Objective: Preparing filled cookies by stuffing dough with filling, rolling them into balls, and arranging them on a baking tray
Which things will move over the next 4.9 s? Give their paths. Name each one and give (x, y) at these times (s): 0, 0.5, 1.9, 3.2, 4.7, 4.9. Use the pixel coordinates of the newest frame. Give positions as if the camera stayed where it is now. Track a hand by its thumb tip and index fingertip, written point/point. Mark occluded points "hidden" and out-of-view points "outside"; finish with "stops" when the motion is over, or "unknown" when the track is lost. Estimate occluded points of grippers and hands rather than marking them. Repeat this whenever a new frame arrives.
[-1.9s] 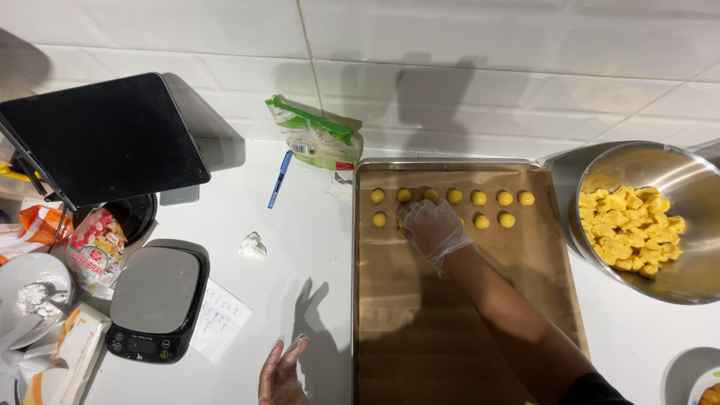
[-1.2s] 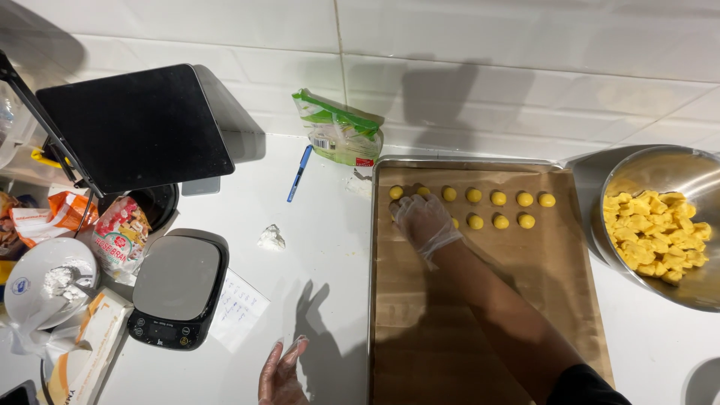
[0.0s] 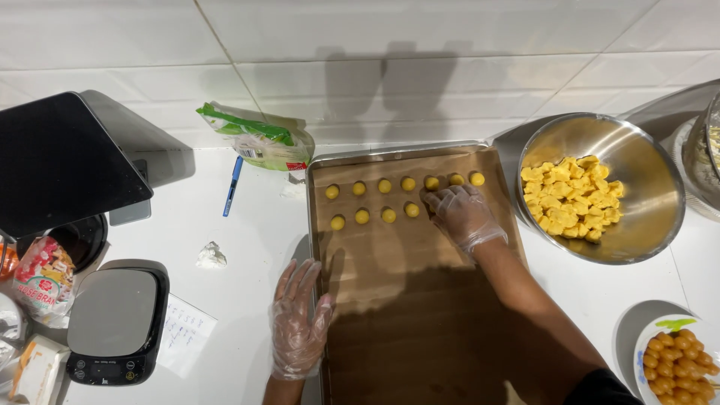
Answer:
left hand: (325, 294)/(316, 267) (278, 331)/(270, 305) (261, 350)/(254, 323) (252, 354)/(247, 327) stops
right hand: (433, 218)/(423, 195) (431, 220)/(426, 202) (364, 228)/(356, 203) (454, 207)/(450, 194) (429, 231)/(440, 195) (424, 230)/(433, 199)

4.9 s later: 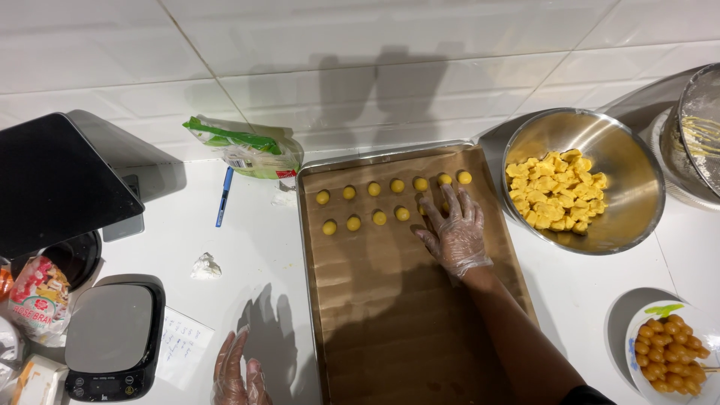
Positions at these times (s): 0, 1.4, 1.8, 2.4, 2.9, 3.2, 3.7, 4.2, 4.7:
yellow cookie dough piece: hidden hidden hidden hidden (599, 168) (575, 371) outside outside outside
left hand: (251, 361)/(246, 335) (257, 362)/(217, 307) unknown
right hand: (417, 231)/(424, 200) (716, 225)/outside (561, 170)/(564, 154) (565, 157)/(557, 159) (598, 169)/(589, 168) (578, 386)/(578, 365) outside outside outside

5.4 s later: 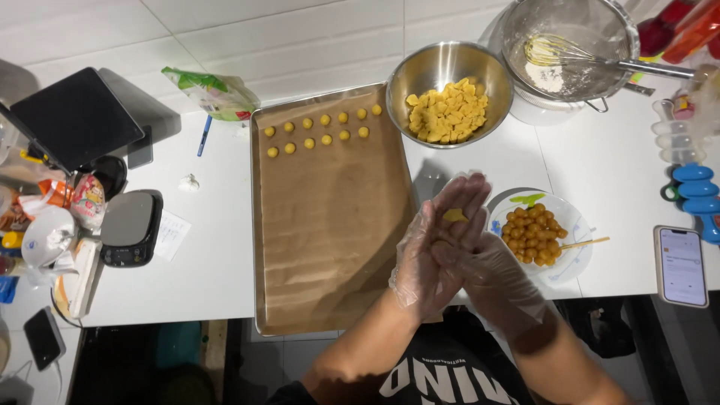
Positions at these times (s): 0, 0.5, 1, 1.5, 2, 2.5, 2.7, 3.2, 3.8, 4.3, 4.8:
yellow cookie dough piece: (442, 244) (386, 252) (398, 241) (396, 261) (332, 264) (304, 261) (303, 261) (326, 285) (371, 282) (486, 249) (431, 269)
small yellow dough scrap: (453, 215) (399, 220) (413, 220) (404, 232) (341, 232) (313, 230) (311, 229) (327, 253) (372, 251) (503, 219) (447, 244)
orange filling ball: hidden hidden hidden hidden hidden (553, 239) (552, 237) (552, 238) (562, 240) (511, 252) (431, 267)
wooden skewer stick: (585, 242) (585, 242) (585, 242) (574, 247) (576, 238) (571, 240) (566, 237) (565, 236) (575, 233) (532, 250) (433, 272)
left hand: (428, 205)/(465, 181) (374, 209)/(416, 189) (377, 207)/(418, 184) (371, 226)/(404, 203) (306, 224)/(339, 202) (276, 223)/(309, 204) (273, 229)/(306, 204) (290, 259)/(317, 224) (339, 254)/(360, 223) (465, 202)/(514, 190) (430, 225)/(463, 209)
right hand: (437, 251)/(430, 228) (391, 239)/(381, 232) (380, 240)/(380, 238) (596, 251)/(589, 232) (593, 245)/(591, 241) (586, 246)/(581, 241) (578, 246)/(566, 240) (565, 238)/(566, 240) (578, 232)/(569, 237) (540, 255)/(542, 254) (473, 291)/(445, 269)

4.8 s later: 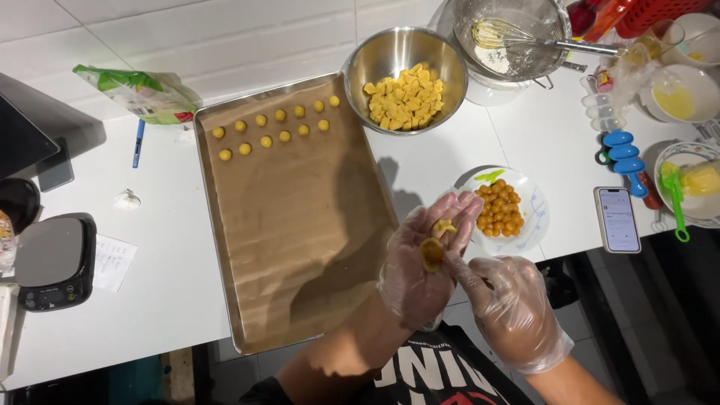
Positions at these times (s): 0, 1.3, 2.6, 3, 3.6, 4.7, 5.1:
yellow cookie dough piece: (431, 254) (473, 269) (416, 268) (414, 258) (394, 264) (403, 260) (418, 242)
small yellow dough scrap: (443, 227) (496, 237) (438, 263) hidden hidden hidden hidden
orange filling ball: (434, 253) (476, 266) (415, 266) (413, 257) hidden hidden hidden
wooden skewer stick: (448, 258) hidden (537, 210) stops
left hand: (425, 211)/(454, 191) (453, 218)/(505, 210) (390, 222)/(432, 214) (388, 214)/(435, 200) (371, 212)/(424, 191) (368, 231)/(375, 188) (406, 228)/(403, 209)
right hand: (479, 269)/(451, 252) (527, 228)/(527, 211) (434, 262)/(430, 248) (422, 263)/(411, 255) (426, 327)/(400, 252) (408, 269)/(407, 251) (424, 249)/(416, 234)

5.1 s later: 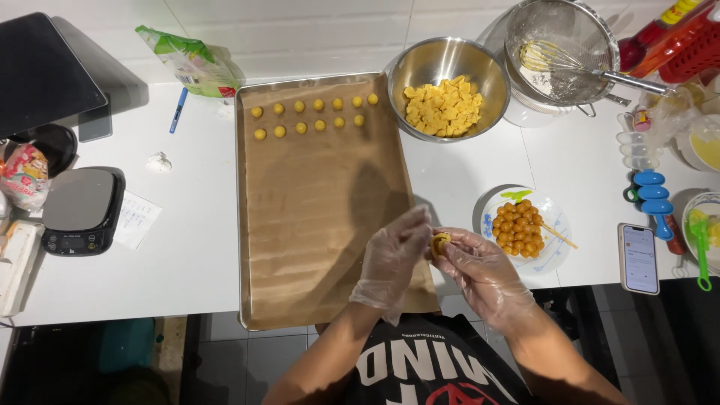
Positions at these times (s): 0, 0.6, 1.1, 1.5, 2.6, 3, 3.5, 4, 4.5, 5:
left hand: (431, 227)/(430, 208) (440, 251)/(429, 230) (443, 247)/(433, 229) (442, 245)/(430, 226) (430, 241)/(430, 225) (441, 244)/(435, 230) (436, 240)/(441, 228) (456, 245)/(453, 224) (456, 250)/(451, 224) (454, 251)/(453, 229)
right hand: (443, 251)/(437, 235) (451, 243)/(439, 227) (438, 253)/(446, 243) (439, 246)/(445, 236) (429, 253)/(437, 238) (433, 248)/(439, 242) (434, 259)/(444, 236) (438, 255)/(449, 236) (449, 256)/(457, 234) (453, 255)/(458, 238)

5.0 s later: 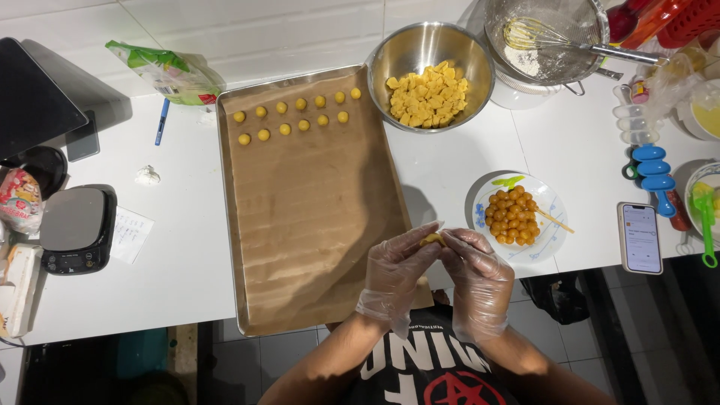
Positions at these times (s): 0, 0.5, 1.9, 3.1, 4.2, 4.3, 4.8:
yellow cookie dough piece: (432, 240) (405, 225) (226, 282) (290, 268) (275, 278) (272, 279) (276, 286)
small yellow dough bit: hidden hidden (384, 222) (330, 280) (280, 294) (274, 296) (290, 295)
left hand: (439, 248)/(438, 226) (408, 235)/(405, 212) (217, 289)/(223, 270) (292, 278)/(290, 244) (283, 287)/(292, 257) (283, 286)/(292, 257) (281, 293)/(291, 265)
right hand: (439, 252)/(442, 235) (423, 272)/(428, 217) (388, 225)/(387, 214) (333, 282)/(333, 269) (279, 303)/(276, 270) (275, 312)/(276, 265) (296, 307)/(280, 273)

